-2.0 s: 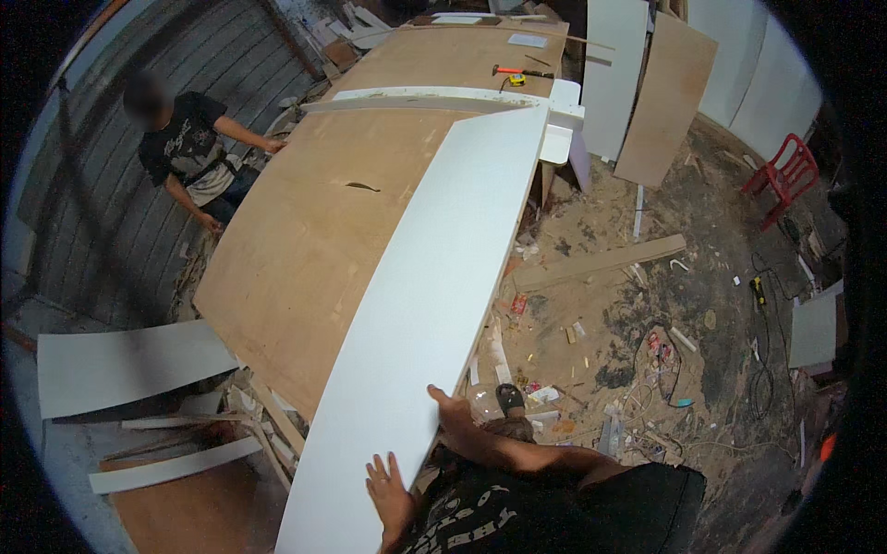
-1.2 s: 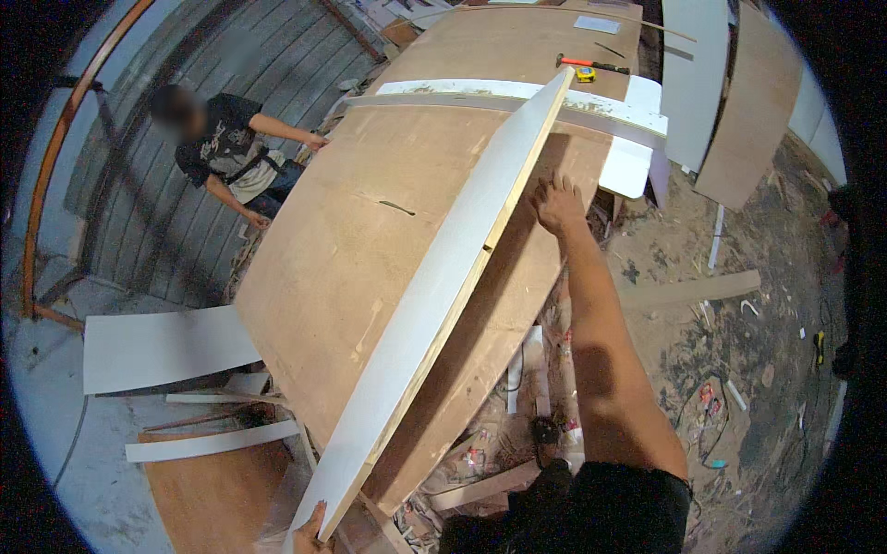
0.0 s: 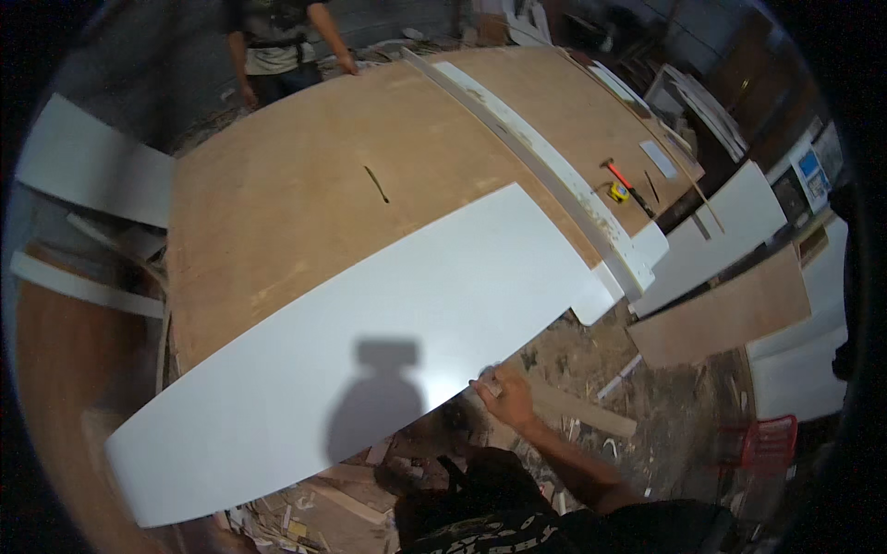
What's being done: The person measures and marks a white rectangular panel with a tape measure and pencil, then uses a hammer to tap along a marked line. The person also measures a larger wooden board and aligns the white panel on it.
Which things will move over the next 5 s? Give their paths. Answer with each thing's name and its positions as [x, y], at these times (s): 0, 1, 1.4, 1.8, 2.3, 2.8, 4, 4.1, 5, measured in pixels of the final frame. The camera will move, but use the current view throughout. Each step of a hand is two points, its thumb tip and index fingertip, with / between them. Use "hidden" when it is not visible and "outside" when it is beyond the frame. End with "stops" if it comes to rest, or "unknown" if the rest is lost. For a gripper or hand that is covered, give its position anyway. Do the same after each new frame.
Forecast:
long white rectangular panel: [371, 339] [375, 326] [373, 321] [362, 314] [345, 320] [357, 306] [323, 318] [323, 318] [328, 308]
left hand: [222, 501]/[207, 514] [197, 472]/[215, 481] [199, 463]/[212, 471] [196, 456]/[214, 463] [309, 441]/[290, 408] [300, 433]/[288, 398] [301, 430]/[285, 394] [301, 429]/[285, 393] [301, 422]/[279, 389]

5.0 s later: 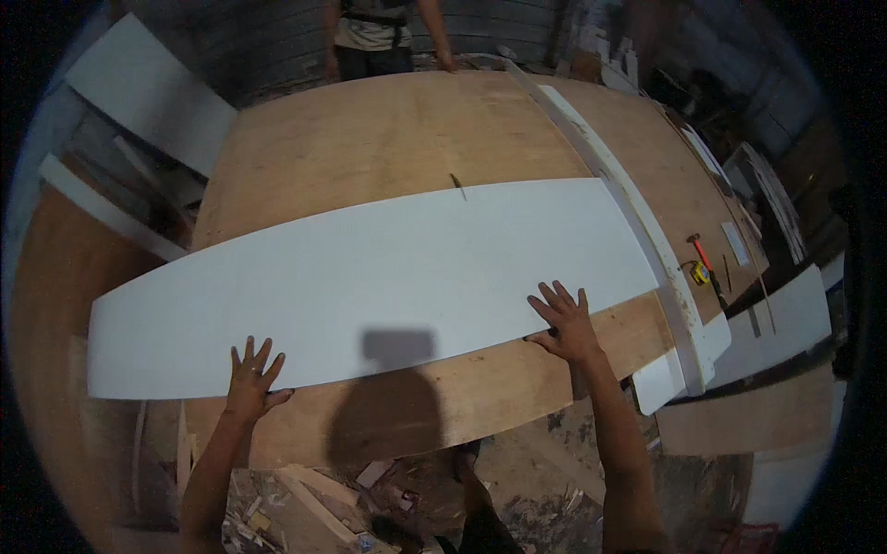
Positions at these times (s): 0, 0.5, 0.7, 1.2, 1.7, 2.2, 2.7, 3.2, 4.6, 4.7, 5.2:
long white rectangular panel: [369, 287] [378, 284] [371, 285] [362, 282] [359, 281] [358, 279] [369, 273] [355, 279] [359, 275] [358, 276] [366, 269]
left hand: [292, 399]/[282, 354] [292, 402]/[281, 354] [294, 400]/[280, 352] [294, 399]/[279, 349] [294, 395]/[277, 345] [294, 390]/[275, 344] [295, 388]/[275, 342] [297, 387]/[277, 341] [297, 384]/[274, 337] [297, 383]/[274, 336] [291, 378]/[271, 335]
right hand: [530, 341]/[533, 298] [558, 331]/[568, 290] [559, 327]/[568, 286] unknown

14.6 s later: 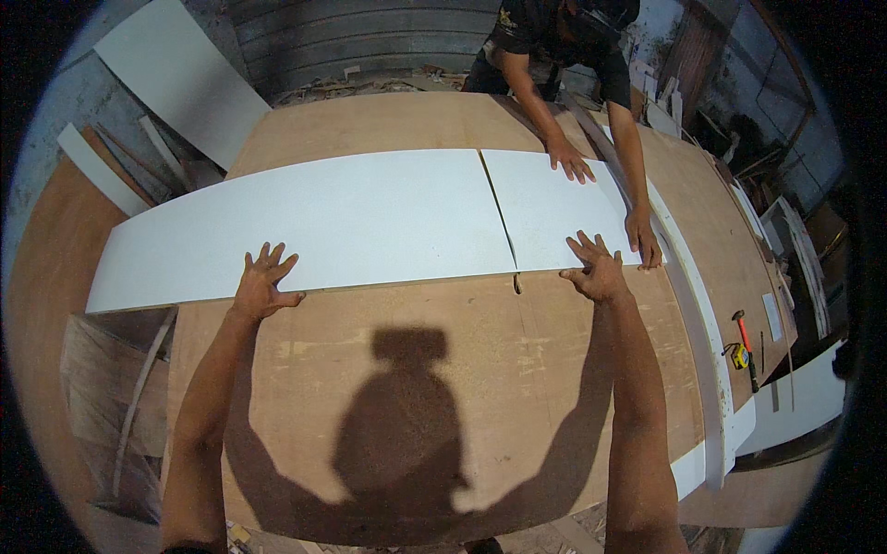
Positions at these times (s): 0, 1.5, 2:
long white rectangular panel: [367, 219] [354, 254] [349, 210]
left hand: [304, 304]/[292, 256] [328, 334]/[316, 295] [349, 251]/[354, 238]
right hand: [555, 279]/[571, 241] [659, 308]/[662, 293] [380, 364]/[384, 344]

